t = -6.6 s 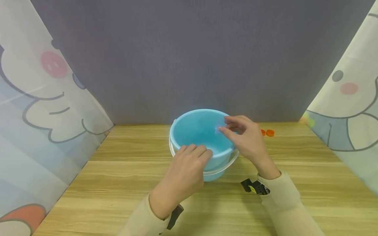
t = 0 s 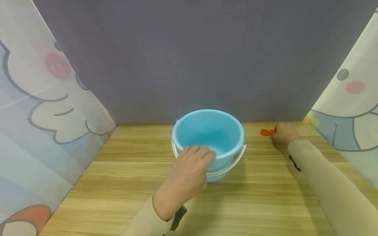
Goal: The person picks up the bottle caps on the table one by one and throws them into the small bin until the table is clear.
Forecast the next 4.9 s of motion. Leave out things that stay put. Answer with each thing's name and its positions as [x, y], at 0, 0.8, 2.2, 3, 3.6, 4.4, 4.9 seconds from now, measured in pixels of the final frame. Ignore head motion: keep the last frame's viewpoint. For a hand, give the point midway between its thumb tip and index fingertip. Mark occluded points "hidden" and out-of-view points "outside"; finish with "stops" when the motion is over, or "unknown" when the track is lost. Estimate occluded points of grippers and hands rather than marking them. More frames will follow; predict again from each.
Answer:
orange bottle cap: hidden [272, 132] [273, 133] [271, 132] [266, 131] [260, 128] [256, 123]

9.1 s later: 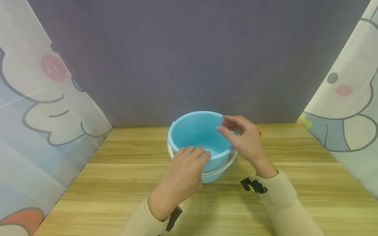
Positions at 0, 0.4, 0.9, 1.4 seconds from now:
right hand: [223, 125] [228, 122] [238, 119] [246, 118]

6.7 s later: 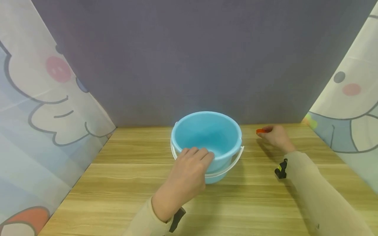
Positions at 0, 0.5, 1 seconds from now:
orange bottle cap: [260, 131] [257, 133] [252, 132]
right hand: [264, 133] [259, 134] [255, 133]

